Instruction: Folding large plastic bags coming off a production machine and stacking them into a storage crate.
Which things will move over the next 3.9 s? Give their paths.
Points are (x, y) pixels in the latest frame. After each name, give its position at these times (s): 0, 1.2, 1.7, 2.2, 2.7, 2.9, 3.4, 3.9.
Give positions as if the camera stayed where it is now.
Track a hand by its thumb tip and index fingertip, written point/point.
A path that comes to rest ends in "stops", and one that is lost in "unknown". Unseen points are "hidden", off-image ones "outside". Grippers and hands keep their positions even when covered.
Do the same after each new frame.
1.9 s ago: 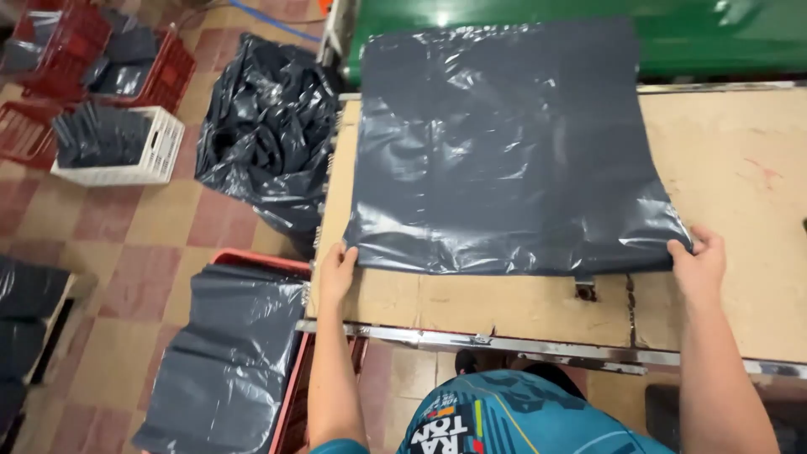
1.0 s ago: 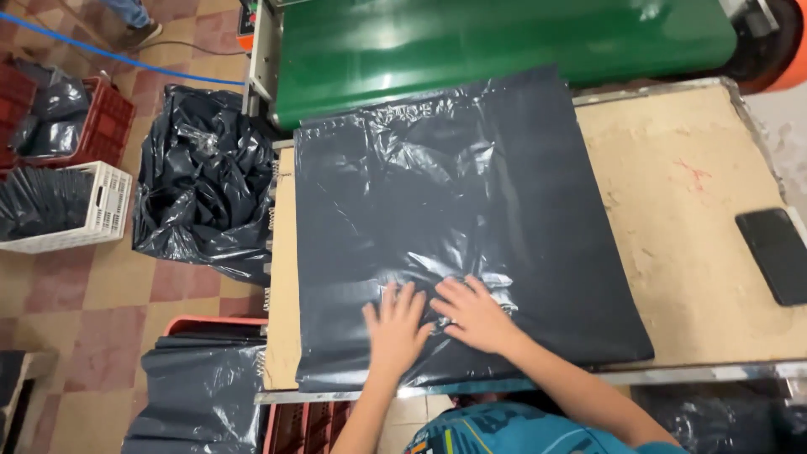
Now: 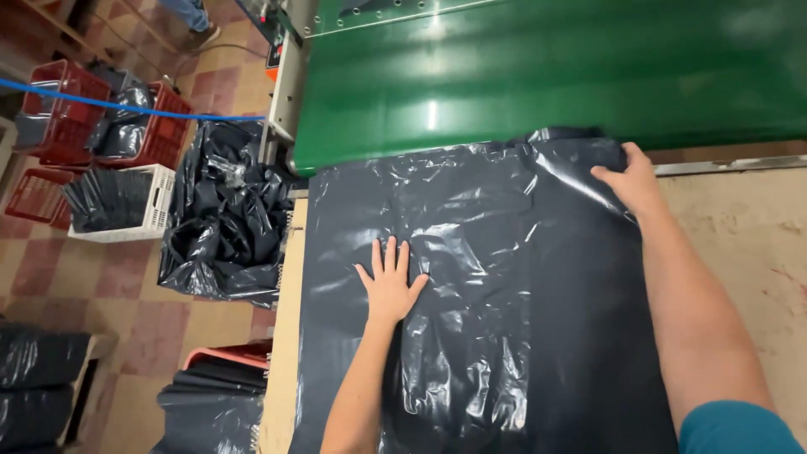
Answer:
large dark grey plastic bag: (477, 303) (483, 369) (485, 375) (478, 376) (478, 367) (484, 420) (484, 400) (476, 398)
left hand: (427, 275)/(405, 244) (293, 280)/(299, 276) (465, 262)/(464, 258) (327, 264)/(326, 261) (286, 275)/(283, 269) (267, 369)/(272, 355) outside/(316, 452) (404, 345)/(393, 340)
right hand: (587, 172)/(612, 147) (632, 266)/(627, 245) (553, 270)/(553, 256) (586, 260)/(587, 246) (657, 254)/(659, 243) (722, 359)/(732, 368) outside (609, 332)/(614, 322)

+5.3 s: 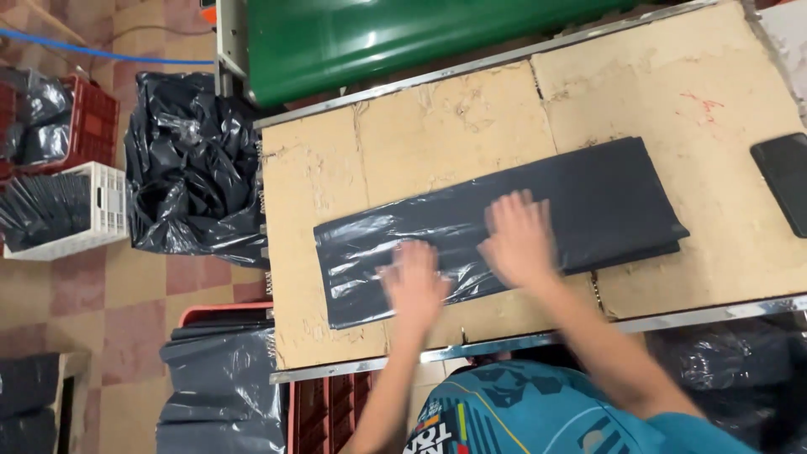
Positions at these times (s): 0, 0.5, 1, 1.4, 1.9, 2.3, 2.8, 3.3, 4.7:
large dark grey plastic bag: (492, 230) (501, 237) (533, 262) (565, 226) (575, 229) (596, 243) (400, 358) outside (192, 371)
left hand: (444, 279)/(430, 246) (403, 314)/(404, 308) (463, 214)/(487, 252) (477, 232)/(469, 245) (541, 185)/(526, 170) (577, 234)/(569, 227) (328, 426)/(304, 403) outside (178, 351)/(149, 375)
right hand: (482, 238)/(494, 201) (475, 311)/(476, 267) (553, 298)/(538, 295) (562, 297)/(557, 297) (638, 277)/(629, 269) (642, 241)/(646, 212) (427, 281)/(411, 266) (217, 449)/(212, 414) (247, 415)/(220, 369)

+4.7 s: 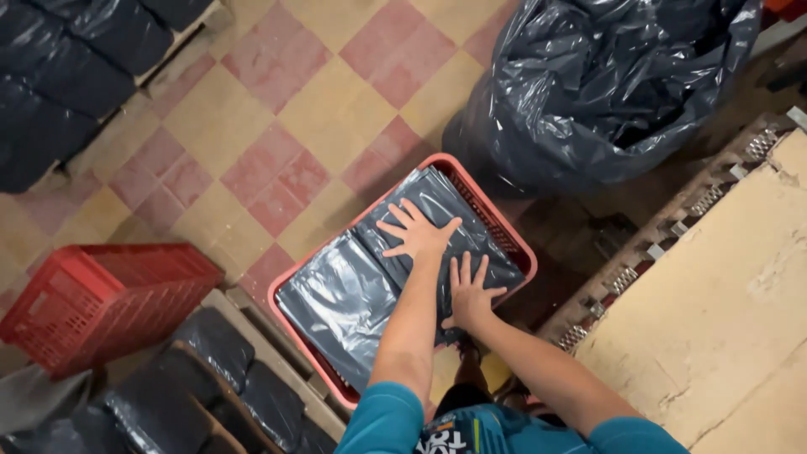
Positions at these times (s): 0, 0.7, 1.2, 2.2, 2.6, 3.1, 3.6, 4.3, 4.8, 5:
large dark grey plastic bag: (444, 246) (467, 268) stops
left hand: (457, 222)/(403, 202) (445, 245)/(415, 228) (725, 428)/(716, 396) (800, 443)/(802, 416) (796, 449)/(801, 420) (788, 452)/(800, 422) (789, 446)/(787, 414) outside outside outside
right hand: (446, 332)/(454, 264) (622, 391)/(625, 367) outside outside outside outside outside outside outside outside

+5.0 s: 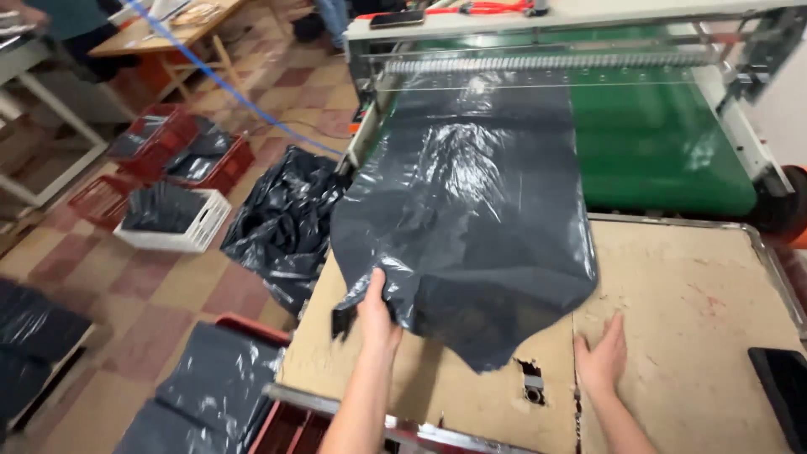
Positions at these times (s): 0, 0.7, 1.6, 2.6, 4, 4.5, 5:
large dark grey plastic bag: (467, 214) (427, 366) (429, 268) (421, 259) (464, 260) (466, 255) (455, 278)
left hand: (379, 271)/(379, 266) (284, 261)/(289, 267) (318, 329)/(318, 341) (314, 344)/(307, 353) (459, 275)/(451, 252) (459, 268)/(450, 245) (377, 269)/(386, 262)
right hand: (578, 338)/(616, 315) outside/(652, 439) (602, 362)/(616, 382) (615, 375)/(626, 362) (524, 249)/(538, 237) (561, 219)/(574, 217) (592, 285)/(585, 285)

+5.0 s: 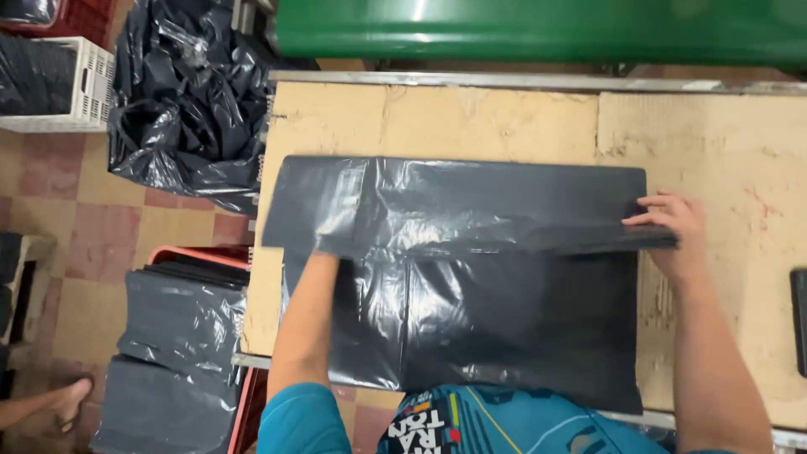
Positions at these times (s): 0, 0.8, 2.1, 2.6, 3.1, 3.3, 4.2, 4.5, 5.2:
large dark grey plastic bag: (460, 277) (472, 294) (452, 304) (450, 312) (453, 317) (453, 318) (433, 308) (441, 325) (522, 345)
left hand: (338, 189)/(349, 179) (313, 193)/(308, 179) (275, 313)/(280, 299) (317, 334)/(312, 310) (386, 306)/(370, 269) (343, 280)/(317, 252) (349, 337)/(336, 298) (364, 346)/(360, 347) (436, 290)/(433, 291)
right hand: (635, 221)/(626, 222) (614, 216)/(604, 201) (647, 331)/(643, 332) (576, 351)/(587, 334) (472, 314)/(490, 277) (523, 302)/(556, 268) (546, 268)/(579, 240) (406, 367)/(400, 321) (521, 364)/(502, 347)

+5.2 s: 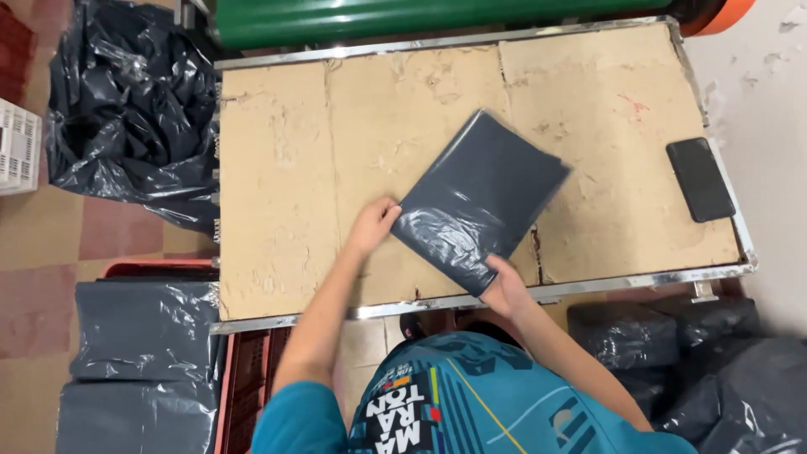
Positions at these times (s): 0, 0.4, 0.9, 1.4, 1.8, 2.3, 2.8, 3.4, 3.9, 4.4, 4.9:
large dark grey plastic bag: (479, 202) (485, 202) (490, 204) (447, 275) (256, 415) outside (97, 451) outside (86, 432) stops
left hand: (402, 206)/(399, 212) (403, 211)/(398, 220) (446, 172)/(425, 161) (404, 313)/(397, 300) (232, 443)/(222, 443) outside outside (109, 387)/(68, 405) (187, 330)/(159, 324) (342, 236)/(327, 218) (383, 204)/(370, 188)
right hand: (486, 249)/(469, 245) (489, 255)/(487, 258) (522, 242)/(528, 229) (474, 233)/(471, 220) (314, 346)/(290, 322) (157, 429)/(135, 401) (178, 386)/(169, 383) (227, 319)/(220, 319) (367, 228)/(364, 219) (514, 203)/(529, 179) (513, 203)/(535, 174)

